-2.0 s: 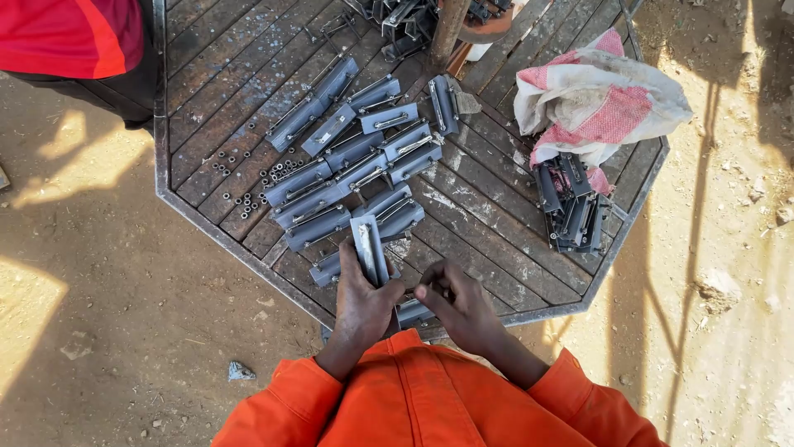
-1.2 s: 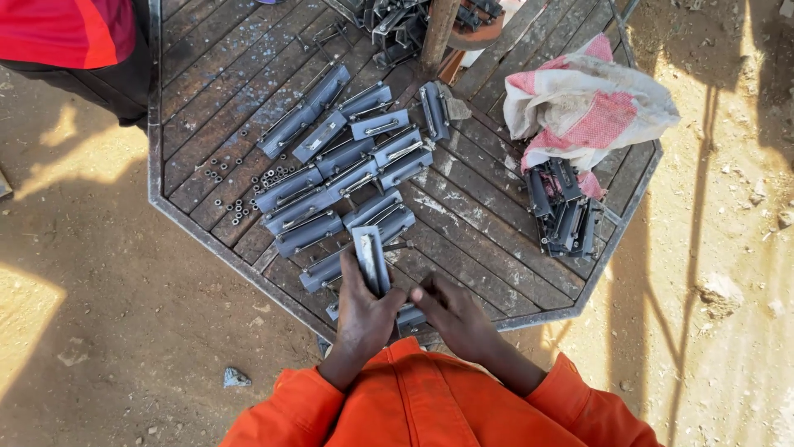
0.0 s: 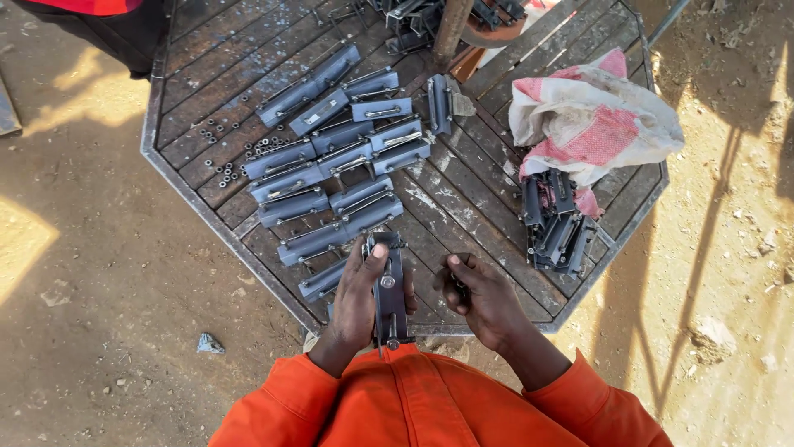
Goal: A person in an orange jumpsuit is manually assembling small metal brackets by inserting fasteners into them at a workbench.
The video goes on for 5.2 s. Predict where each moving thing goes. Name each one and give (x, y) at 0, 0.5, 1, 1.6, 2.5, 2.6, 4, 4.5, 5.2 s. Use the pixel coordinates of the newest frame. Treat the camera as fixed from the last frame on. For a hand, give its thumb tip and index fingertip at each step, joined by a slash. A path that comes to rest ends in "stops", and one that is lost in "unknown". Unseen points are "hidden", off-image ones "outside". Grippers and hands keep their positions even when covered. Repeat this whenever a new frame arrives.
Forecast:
gray metal bracket with bolts: (390, 292) (336, 282) (318, 264) (321, 260) (329, 268) (330, 269) (332, 271) (335, 275) (341, 265)
small steel nut: (409, 274) (385, 249) (348, 238) (352, 239) (353, 249) (354, 249) (360, 253) (370, 255) hidden
left hand: (375, 253)/(394, 238) (326, 235)/(329, 219) (320, 227)/(340, 233) (322, 226)/(335, 235) (336, 236)/(351, 242) (337, 235)/(352, 240) (339, 239)/(352, 244) (344, 235)/(362, 246) (346, 237)/(355, 243)
right hand: (455, 263)/(444, 261) (389, 254)/(375, 241) (360, 237)/(343, 226) (356, 245)/(348, 242) (358, 256)/(352, 242) (358, 255)/(353, 240) (359, 263)/(359, 250) (372, 260)/(373, 249) (370, 246)/(358, 259)

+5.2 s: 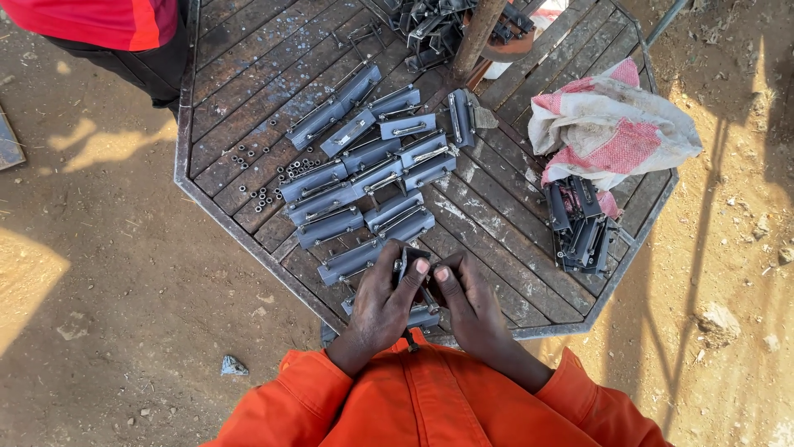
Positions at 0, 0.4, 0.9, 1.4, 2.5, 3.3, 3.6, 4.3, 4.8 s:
gray metal bracket with bolts: (413, 288) (415, 286) (415, 287) (410, 293) (406, 303) (395, 278) (396, 259) (393, 242) (394, 240)
left hand: (418, 260)/(421, 265) (423, 264)/(425, 268) (421, 264)/(427, 269) (411, 264)/(421, 271) (365, 239)/(411, 263) (357, 235)/(374, 216) (359, 223)/(363, 193) (363, 207)/(365, 177) (361, 203)/(357, 171)
right hand: (447, 269)/(433, 281) (462, 252)/(450, 305) (454, 260)/(435, 290) (432, 287)/(433, 281) (455, 291)/(451, 274) (456, 274)/(438, 270) (431, 305)/(427, 285) (424, 277)/(425, 289) (418, 265)/(420, 293)

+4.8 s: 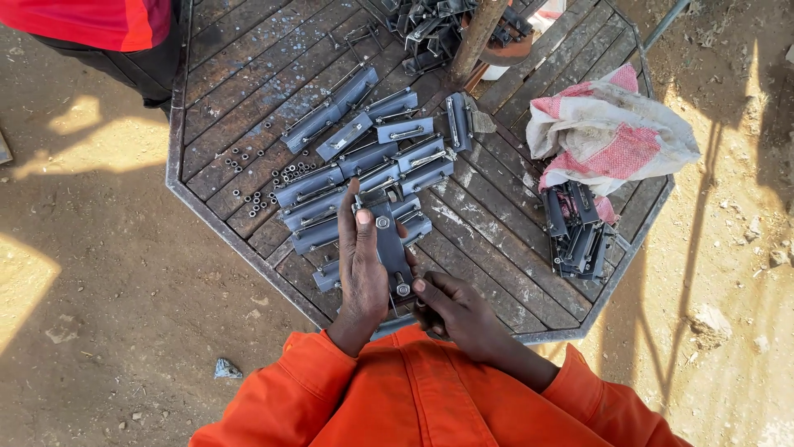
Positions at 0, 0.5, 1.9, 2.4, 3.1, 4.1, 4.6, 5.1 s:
gray metal bracket with bolts: (392, 255) (390, 258) (381, 269) (380, 274) (384, 278) (393, 291) (390, 295) (392, 302)
left hand: (359, 218)/(355, 183) (356, 227)/(347, 193) (348, 237)/(348, 209) (347, 244)/(345, 208) (353, 246)/(352, 213) (364, 253)/(364, 217) (361, 260)/(364, 224) (363, 267)/(367, 230)
right hand: (416, 278)/(418, 307) (424, 282)/(433, 294) (419, 303)/(417, 318) (415, 300)/(417, 329) (420, 318)/(416, 327) (427, 302)/(436, 351) (424, 320)/(422, 341) (421, 340)/(424, 343)

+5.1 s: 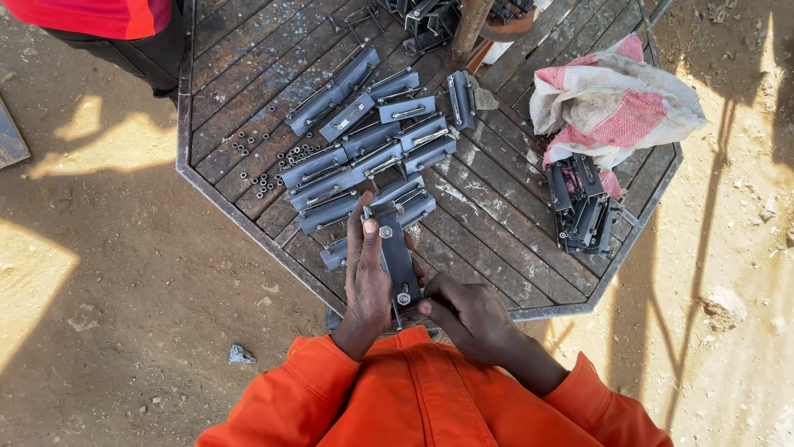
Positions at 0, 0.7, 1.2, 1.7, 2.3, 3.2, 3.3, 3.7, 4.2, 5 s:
gray metal bracket with bolts: (395, 263) (406, 270) (426, 267) (450, 259) (309, 125) (251, 26) (258, 35) (245, 11) stops
left hand: (365, 228)/(368, 196) (377, 229)/(375, 199) (396, 233)/(386, 209) (424, 230)/(441, 227) (300, 129)/(303, 128) (245, 36)/(246, 22) (254, 38)/(250, 26) (239, 35)/(237, 23) (268, 67)/(264, 65) (352, 129)/(345, 116)
right hand: (424, 301)/(427, 305) (433, 314)/(439, 311) (452, 287)/(471, 321) (456, 271)/(443, 273) (351, 109)/(346, 99) (292, 4)/outside (308, 39)/(312, 20) (355, 143)/(354, 141) (345, 151)/(338, 147) (362, 227)/(356, 222)

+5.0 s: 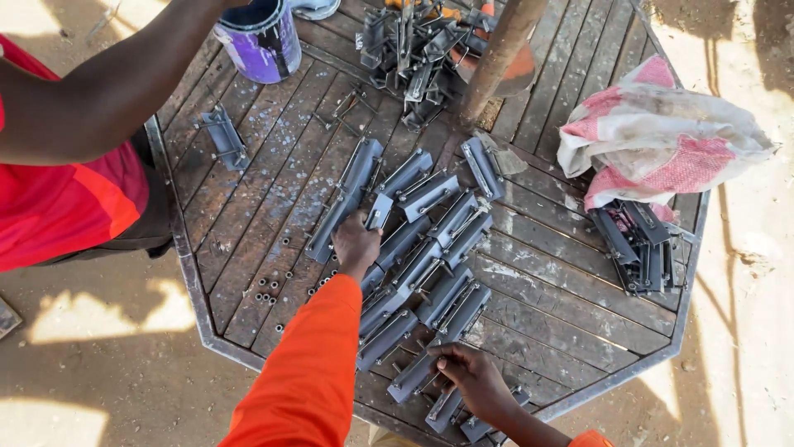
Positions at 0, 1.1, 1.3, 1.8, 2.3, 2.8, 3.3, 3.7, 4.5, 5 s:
gray metal bracket with bolts: (376, 217) (497, 373) (533, 405) (505, 435) outside outside outside outside outside outside
left hand: (381, 232)/(367, 217) (494, 354)/(482, 329) (534, 362)/(525, 363) (528, 410)/(492, 390) (512, 437)/(487, 426) (525, 437)/(495, 432) (532, 433)/(496, 424) (530, 432)/(500, 425) (477, 437)/(453, 430) (402, 427)/(390, 409)
right hand: (441, 363)/(429, 353) (563, 349)/(546, 334) (574, 382)/(565, 366) (552, 415)/(536, 401) (540, 399)/(511, 401) (547, 401)/(545, 430) outside/(536, 440) (549, 427)/outside outside (366, 326)/(379, 325)

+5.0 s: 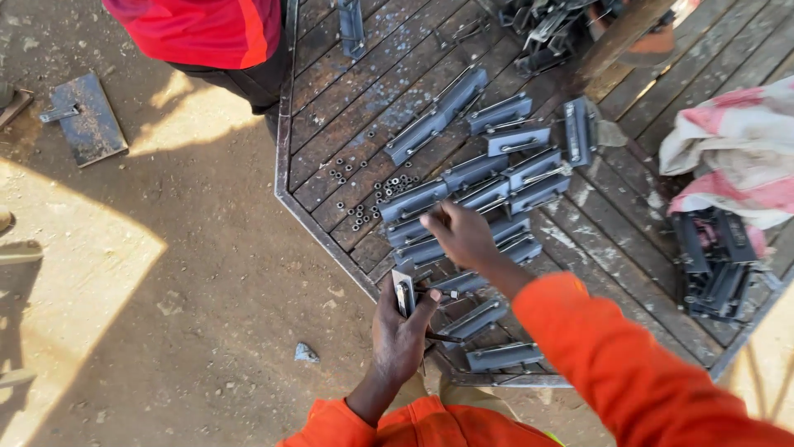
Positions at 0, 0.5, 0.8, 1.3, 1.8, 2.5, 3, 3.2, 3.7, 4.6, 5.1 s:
gray metal bracket with bolts: (404, 300) (355, 328) (346, 327) (344, 340) (343, 325) (412, 344) (449, 357) (460, 360) (497, 379) (537, 371) (520, 371)
handful of small steel nuts: (395, 186) (392, 186) (385, 184) (386, 178) (406, 202) (483, 311) (508, 341) (512, 339) hidden hidden hidden
left hand: (435, 291)/(425, 281) (382, 316)/(378, 321) (372, 316)/(369, 319) (369, 330)/(366, 332) (369, 311)/(361, 301) (432, 306)/(431, 314) (414, 308)/(458, 314) (425, 315)/(471, 319) (478, 319)/(476, 298) (565, 373)/(515, 329) (526, 349)/(538, 336)
right hand: (423, 218)/(432, 226) (370, 199)/(389, 165) (388, 202)/(371, 181) (385, 195)/(381, 173) (411, 197)/(398, 195) (486, 304)/(470, 301) (509, 337)/(488, 330) (520, 334)/(500, 327) (532, 333)/(523, 345) (570, 344)/(559, 360) (589, 348)/(574, 328)

